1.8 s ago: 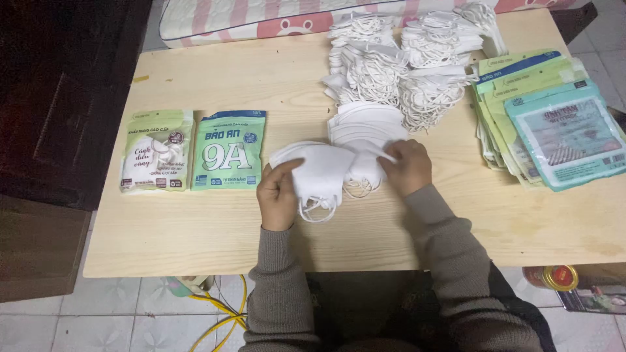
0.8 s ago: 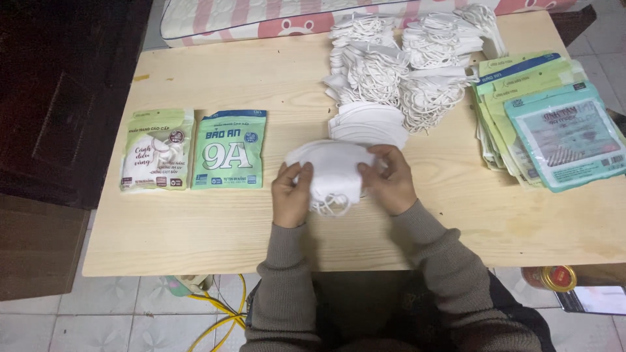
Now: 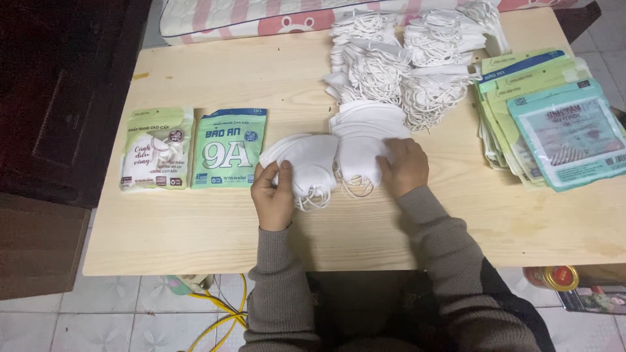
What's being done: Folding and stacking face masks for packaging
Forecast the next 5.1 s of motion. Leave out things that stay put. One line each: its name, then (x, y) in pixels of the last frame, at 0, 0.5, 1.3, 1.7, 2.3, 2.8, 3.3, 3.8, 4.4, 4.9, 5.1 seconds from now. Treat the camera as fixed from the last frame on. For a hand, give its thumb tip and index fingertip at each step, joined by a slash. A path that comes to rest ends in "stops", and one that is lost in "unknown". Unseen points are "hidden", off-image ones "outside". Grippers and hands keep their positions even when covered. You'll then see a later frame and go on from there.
stack of white face masks: (301, 164) (312, 171) (335, 178) (304, 165) (304, 165) (306, 166) (306, 166) (305, 165) (331, 174) (308, 165) (304, 163)
white face mask: (364, 156) (373, 156) (347, 177) hidden hidden hidden hidden hidden hidden hidden hidden
white face mask: hidden hidden hidden (366, 153) (366, 153) (366, 153) (367, 156) (387, 129) (346, 173) hidden hidden
left hand: (286, 164)/(292, 162) (299, 165)/(305, 162) (321, 168)/(325, 165) (285, 163)/(290, 158) (283, 162)/(288, 157) (285, 163)/(289, 159) (285, 164)/(290, 159) (283, 164)/(287, 158) (307, 164)/(314, 163) (289, 164)/(294, 161) (279, 160)/(285, 159)
right hand: (379, 157)/(387, 141) (394, 143)/(395, 141) (363, 162)/(366, 159) (377, 157)/(387, 136) (381, 157)/(389, 143) (382, 157)/(389, 143) (382, 155)/(390, 142) (408, 137)/(414, 131) (365, 167)/(366, 161) (368, 157)/(377, 146) (375, 158)/(390, 132)

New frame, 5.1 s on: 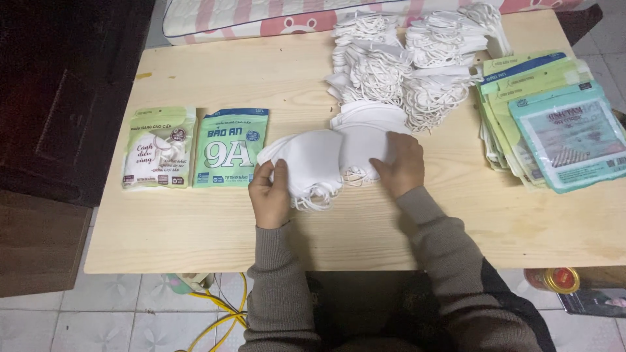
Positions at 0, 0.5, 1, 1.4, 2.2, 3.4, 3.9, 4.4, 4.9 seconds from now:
stack of white face masks: (305, 163) (310, 165) (312, 167) (314, 167) (356, 159) (318, 151) (304, 158) (300, 162) (337, 184)
white face mask: (367, 150) (369, 151) (371, 152) (376, 140) (364, 157) hidden hidden hidden hidden
small bunch of white face masks: hidden hidden hidden hidden hidden (366, 152) (356, 157) (360, 160) (353, 181)
left hand: (280, 160)/(285, 159) (287, 162)/(291, 161) (290, 163)/(292, 161) (292, 167)/(292, 160) (334, 145)/(339, 134) (298, 153)/(300, 142) (282, 164)/(287, 150) (280, 164)/(283, 156) (304, 170)/(316, 163)
right hand: (376, 159)/(391, 133) (383, 154)/(391, 139) (389, 150)/(392, 146) (398, 144)/(404, 140) (393, 156)/(389, 151) (389, 147)/(393, 139) (373, 158)/(380, 135) (381, 149)/(384, 145) (371, 162)/(375, 154)

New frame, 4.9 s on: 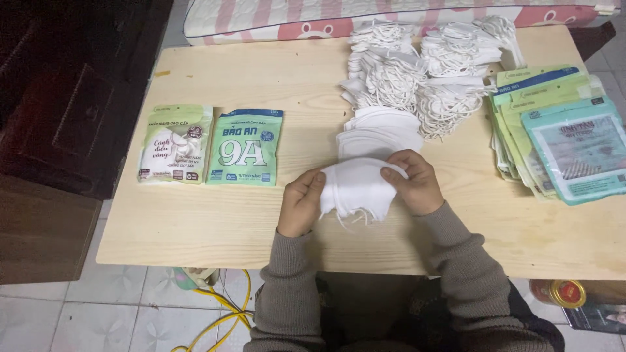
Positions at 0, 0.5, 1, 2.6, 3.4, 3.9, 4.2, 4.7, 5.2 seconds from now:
stack of white face masks: (350, 189) (356, 187) (352, 185) (285, 159) (230, 178) (170, 212) (180, 213) (195, 215) (299, 189)
white face mask: hidden hidden hidden (227, 151) (227, 151) (227, 151) (227, 151) (230, 158) (349, 203)
left hand: (319, 173)/(330, 167) (329, 174)/(337, 165) (323, 174)/(332, 166) (256, 169)/(253, 155) (198, 191)/(190, 182) (149, 231)/(136, 226) (157, 227)/(146, 221) (174, 226)/(168, 225) (283, 183)/(288, 173)
right hand: (384, 169)/(388, 162) (381, 170)/(385, 163) (392, 170)/(398, 168) (349, 345)/(341, 324) (302, 146)/(305, 129) (235, 169)/(211, 157) (227, 163)/(210, 148) (230, 152)/(228, 150) (344, 179)/(342, 169)

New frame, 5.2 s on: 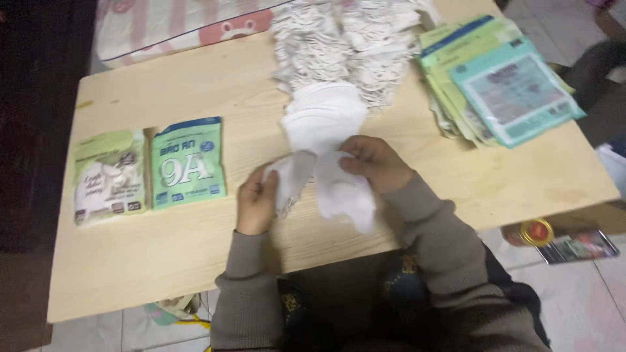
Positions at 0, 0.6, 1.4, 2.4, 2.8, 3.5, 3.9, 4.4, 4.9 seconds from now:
stack of white face masks: (291, 179) (349, 193) (346, 191) (343, 186) (346, 189) (348, 191) (343, 185) stops
white face mask: (344, 190) (358, 199) hidden hidden hidden hidden hidden hidden hidden
white face mask: hidden (359, 135) (360, 140) (350, 187) hidden hidden hidden hidden hidden
white face mask: hidden hidden hidden (359, 140) (359, 140) (359, 140) (393, 126) (347, 181) hidden
left hand: (273, 174)/(278, 163) (330, 174)/(339, 167) (326, 177)/(331, 166) (315, 167)/(324, 159) (325, 174)/(330, 163) (325, 176)/(331, 164) (322, 172)/(325, 161) (313, 166)/(321, 157) (324, 174)/(323, 158)
right hand: (337, 165)/(334, 156) (352, 176)/(353, 170) (376, 149)/(382, 131) (363, 168)/(363, 162) (360, 163)/(359, 161) (386, 147)/(387, 128) (425, 128)/(427, 125) (368, 168)/(365, 164) (367, 156)/(370, 150)

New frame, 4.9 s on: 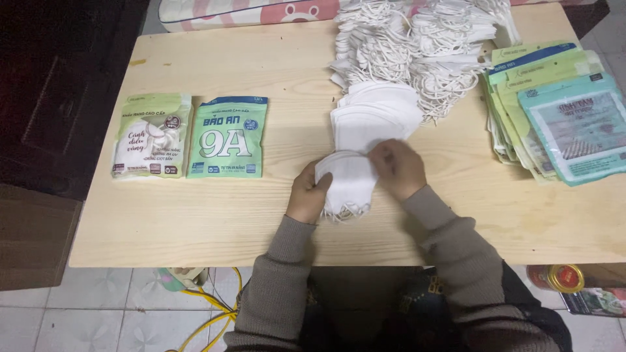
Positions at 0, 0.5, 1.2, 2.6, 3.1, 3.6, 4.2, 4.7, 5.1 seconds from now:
white face mask: (363, 132) (363, 132) (366, 136) (356, 170) (357, 165) (350, 173) hidden hidden hidden
white face mask: hidden hidden hidden hidden hidden hidden (366, 133) (370, 133) (396, 123)
left hand: (329, 170)/(328, 154) (329, 172)/(331, 158) (330, 174)/(331, 159) (319, 161)/(322, 151) stops
right hand: (373, 153)/(376, 148) (384, 150)/(393, 131) (383, 149)/(392, 131) (374, 155)/(372, 143) (389, 142)/(383, 135) (363, 159)/(365, 155) (385, 147)/(399, 122) (398, 135)/(408, 123) (437, 121)/(437, 117)

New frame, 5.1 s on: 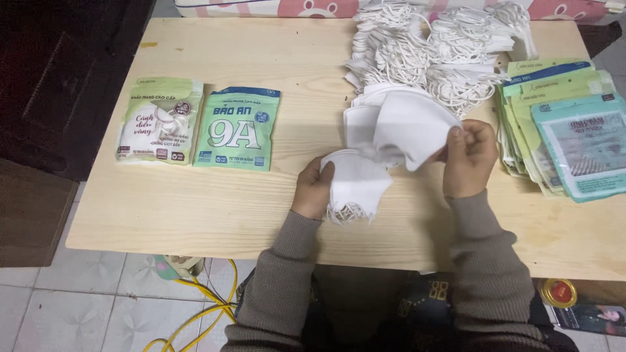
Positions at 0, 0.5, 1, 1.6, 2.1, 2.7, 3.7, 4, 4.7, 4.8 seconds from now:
stack of white face masks: (354, 183) (356, 179) (355, 177) (352, 177) (350, 178) (356, 182) (377, 195) (375, 187) (393, 179) (395, 180)
white face mask: (413, 127) (360, 172) (358, 172) hidden hidden hidden hidden hidden hidden hidden
white face mask: hidden (377, 127) (377, 127) (378, 131) (402, 120) (361, 179) hidden hidden hidden hidden
left hand: (329, 161)/(335, 153) (327, 157)/(335, 149) (338, 166)/(319, 142) (334, 169)/(316, 143) (333, 168)/(319, 144) (341, 168)/(324, 146) (353, 160)/(368, 161) (350, 159)/(361, 167) (392, 191)/(378, 159) (394, 202)/(379, 163)
right hand: (455, 128)/(455, 125) (388, 157)/(389, 156) (389, 152)/(392, 148) (400, 145)/(410, 130) (425, 125)/(439, 127) (379, 173)/(381, 167) (371, 202)/(382, 170) (366, 199)/(380, 170) (377, 200)/(385, 166) (381, 201)/(386, 169)

